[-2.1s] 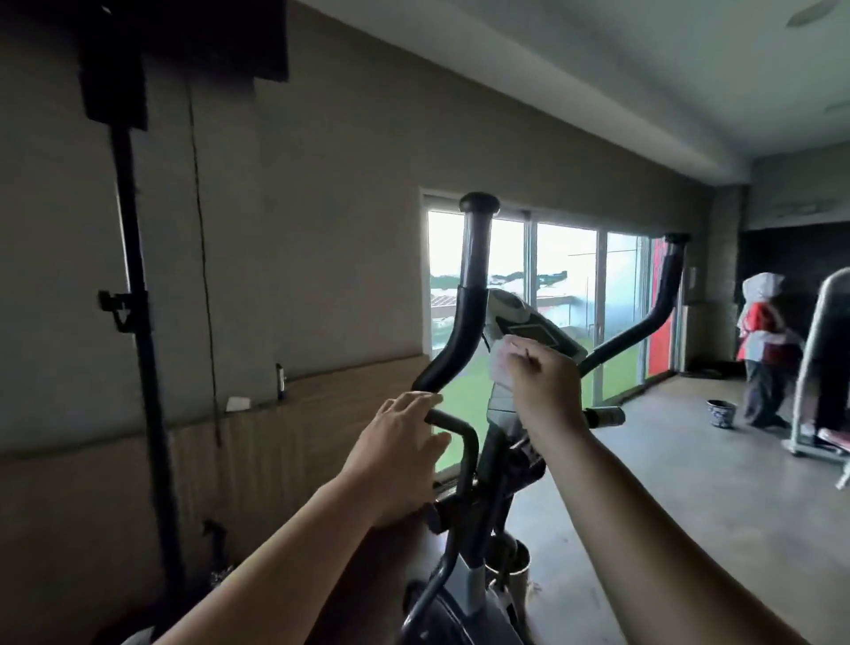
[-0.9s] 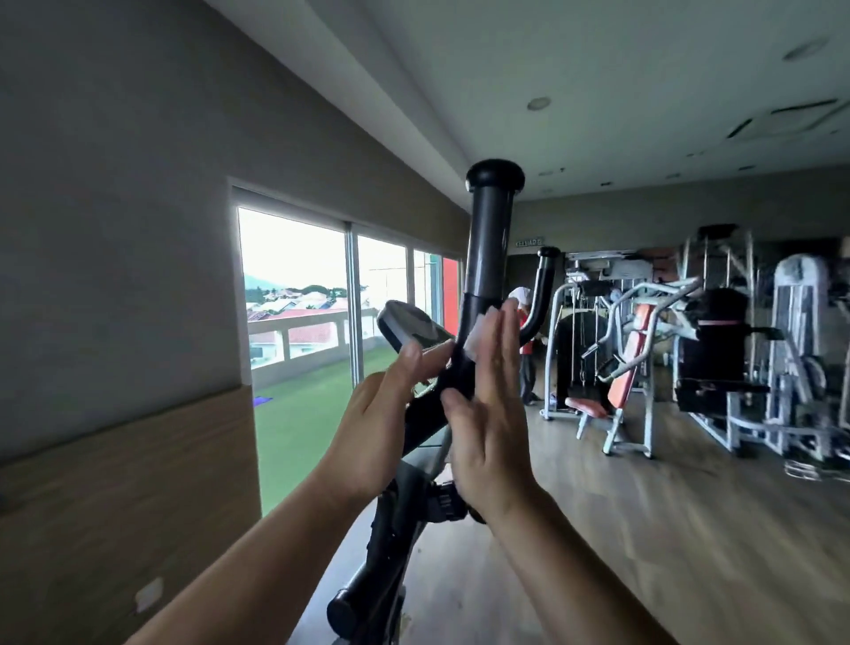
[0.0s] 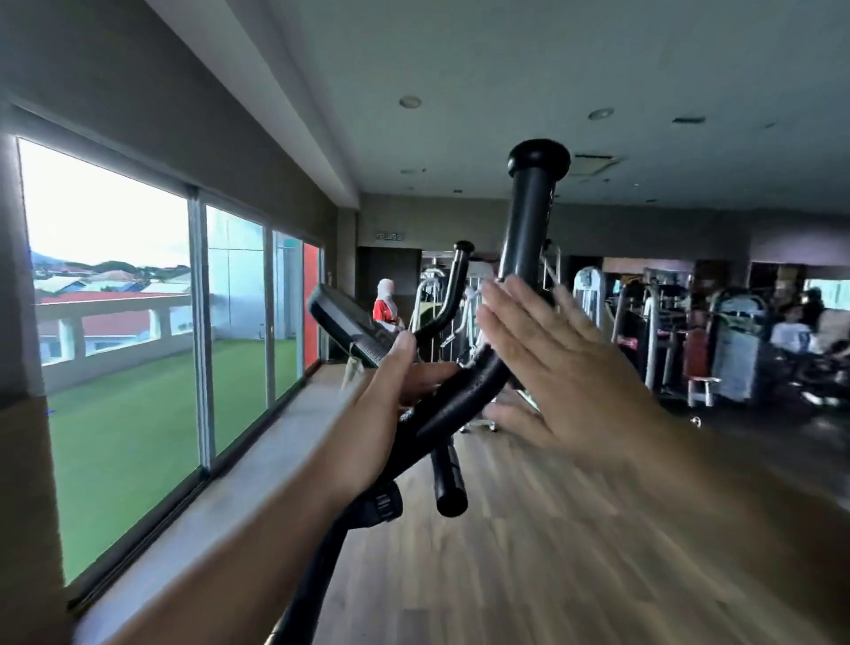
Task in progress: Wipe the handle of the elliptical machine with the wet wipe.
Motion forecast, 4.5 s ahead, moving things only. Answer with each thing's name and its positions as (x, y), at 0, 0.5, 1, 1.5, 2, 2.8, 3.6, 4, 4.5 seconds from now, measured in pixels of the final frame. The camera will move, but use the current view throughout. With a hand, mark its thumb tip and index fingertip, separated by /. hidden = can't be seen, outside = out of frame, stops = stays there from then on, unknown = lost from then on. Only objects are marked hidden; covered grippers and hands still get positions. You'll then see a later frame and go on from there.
white wet wipe: (483, 326) hidden hidden hidden (429, 402) (378, 401) (368, 418) (356, 440) hidden
left hand: (404, 336)/(466, 364) (383, 341)/(447, 379) (359, 360)/(422, 388) (341, 382)/(396, 405) (347, 389)/(395, 412) (323, 384)/(382, 415) (303, 389)/(363, 421) (297, 393)/(361, 428) (298, 396)/(347, 431)
right hand: (484, 402)/(484, 309) (484, 383)/(483, 303) (461, 371)/(473, 334) (438, 404)/(456, 368) (412, 486)/(438, 389) (346, 461)/(403, 383) (326, 522)/(385, 405) (319, 525)/(378, 419) (262, 523)/(346, 483)

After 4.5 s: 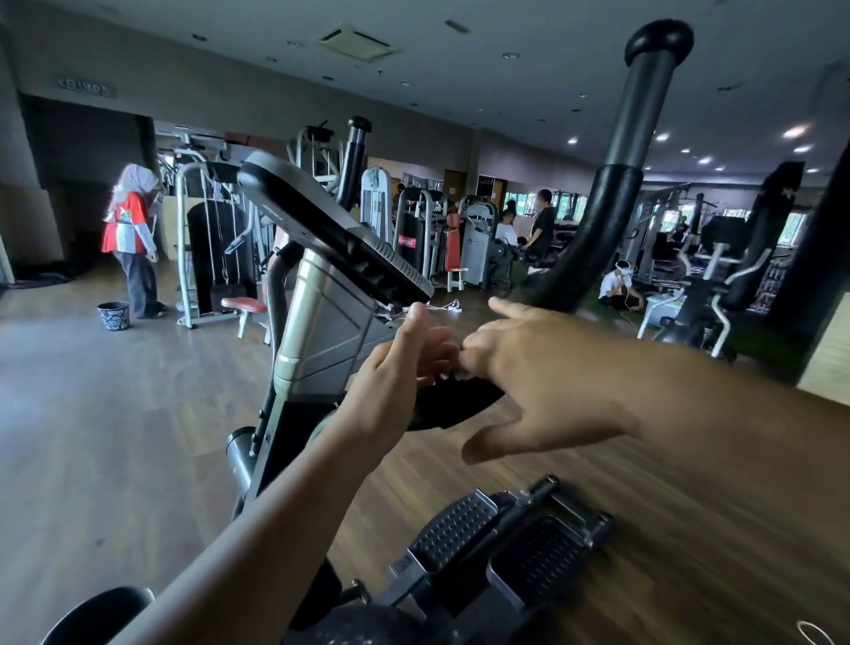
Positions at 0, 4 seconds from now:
left hand: (417, 301)/(457, 333) (579, 309)/(623, 282)
right hand: (462, 443)/(476, 384) (610, 274)/(542, 259)

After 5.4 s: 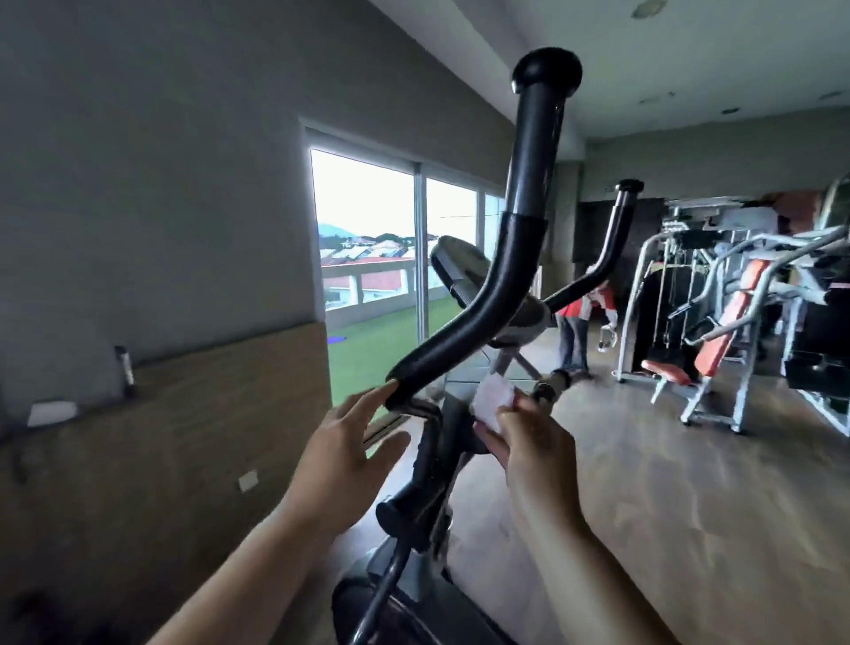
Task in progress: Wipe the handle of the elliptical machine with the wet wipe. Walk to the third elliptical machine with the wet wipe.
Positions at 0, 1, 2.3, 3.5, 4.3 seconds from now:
white wet wipe: (493, 399) outside hidden hidden hidden
left hand: (403, 436)/(396, 381) outside unknown
right hand: (501, 417)/(489, 398) outside unknown

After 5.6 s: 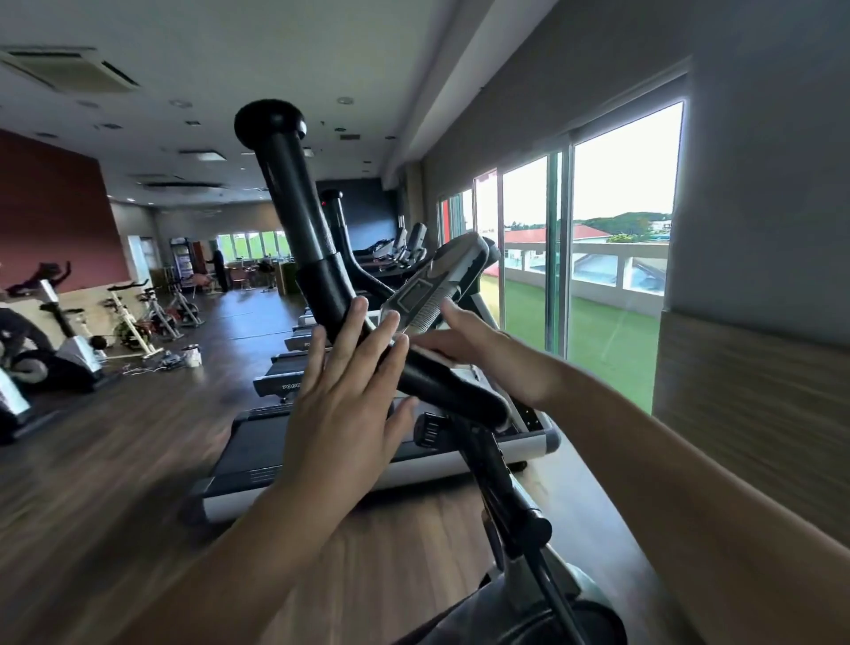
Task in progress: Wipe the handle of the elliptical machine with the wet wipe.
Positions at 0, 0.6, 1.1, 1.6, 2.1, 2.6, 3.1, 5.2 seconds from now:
white wet wipe: hidden (487, 385) (492, 387) (455, 396) (247, 330) (336, 293) (331, 334) hidden
left hand: (412, 392)/(396, 339) (433, 400)/(428, 350) (436, 400)/(432, 351) (452, 443)/(442, 435) (258, 353)/(245, 312) (385, 333)/(315, 284) (375, 341)/(309, 319) unknown
right hand: (441, 307)/(401, 355) (511, 375)/(473, 374) (489, 439)/(501, 380) (477, 417)/(467, 392) (412, 354)/(389, 339) (455, 355)/(420, 334) (448, 362)/(406, 341) (511, 379)/(488, 380)

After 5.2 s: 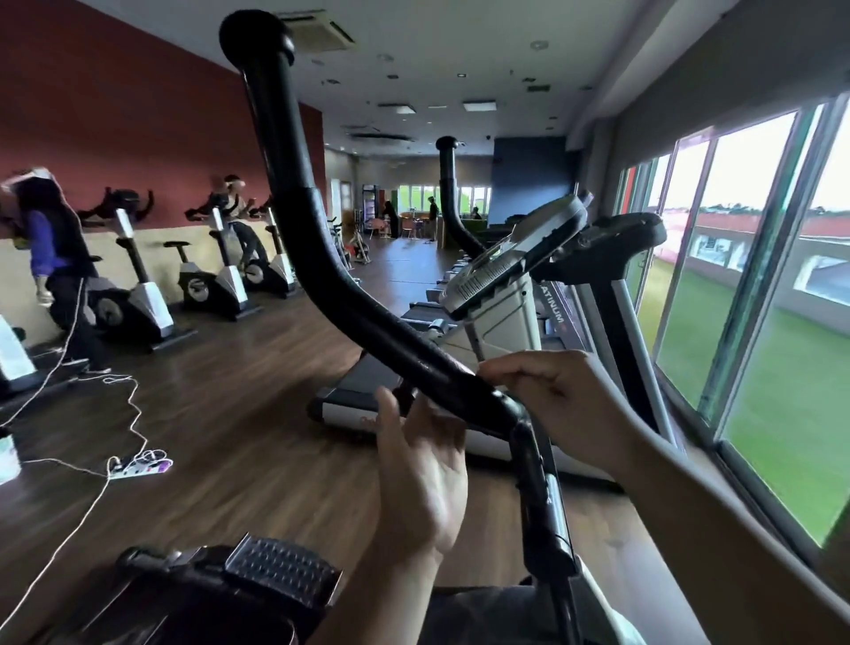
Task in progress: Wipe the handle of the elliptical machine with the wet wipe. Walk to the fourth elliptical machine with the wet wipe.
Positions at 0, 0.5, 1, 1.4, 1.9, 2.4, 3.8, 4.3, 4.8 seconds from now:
white wet wipe: hidden hidden (470, 422) (504, 450) (461, 480) (154, 532) outside outside (23, 309)
right hand: (513, 378)/(481, 371) (519, 381)/(497, 373) (516, 389)/(492, 379) (511, 467)/(503, 428) (451, 494)/(441, 468) (126, 536)/(156, 529) outside outside (22, 305)/(23, 309)

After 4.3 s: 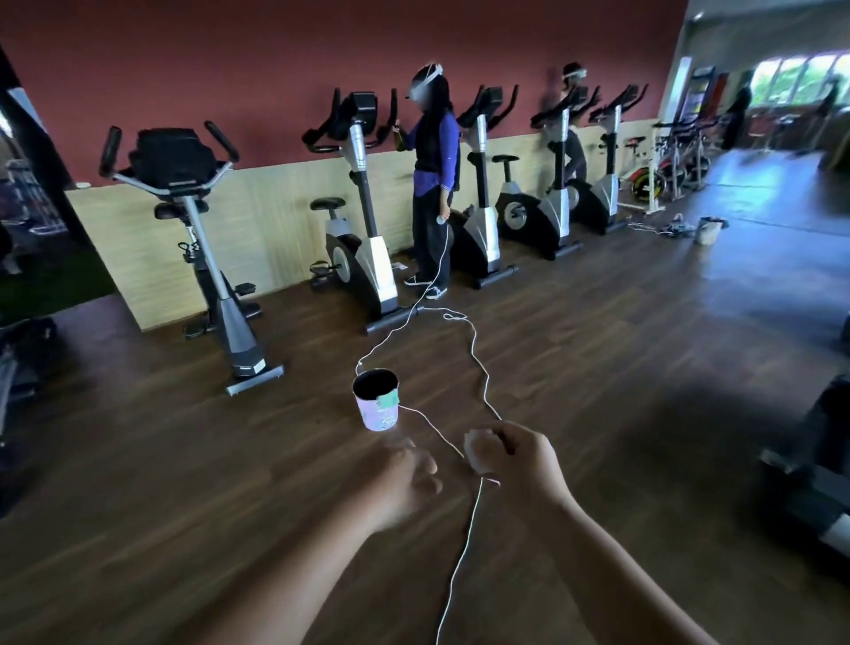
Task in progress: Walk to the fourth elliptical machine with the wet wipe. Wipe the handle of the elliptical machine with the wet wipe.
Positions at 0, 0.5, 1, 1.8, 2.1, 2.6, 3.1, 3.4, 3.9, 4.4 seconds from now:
white wet wipe: (481, 451) (531, 312) (723, 298) outside outside hidden hidden hidden hidden hidden
left hand: (437, 483)/(435, 473) (505, 335)/(502, 333) (691, 308)/(692, 308) outside outside unknown
right hand: (478, 438)/(474, 452) (533, 304)/(527, 308) (725, 289)/(722, 289) outside outside unknown

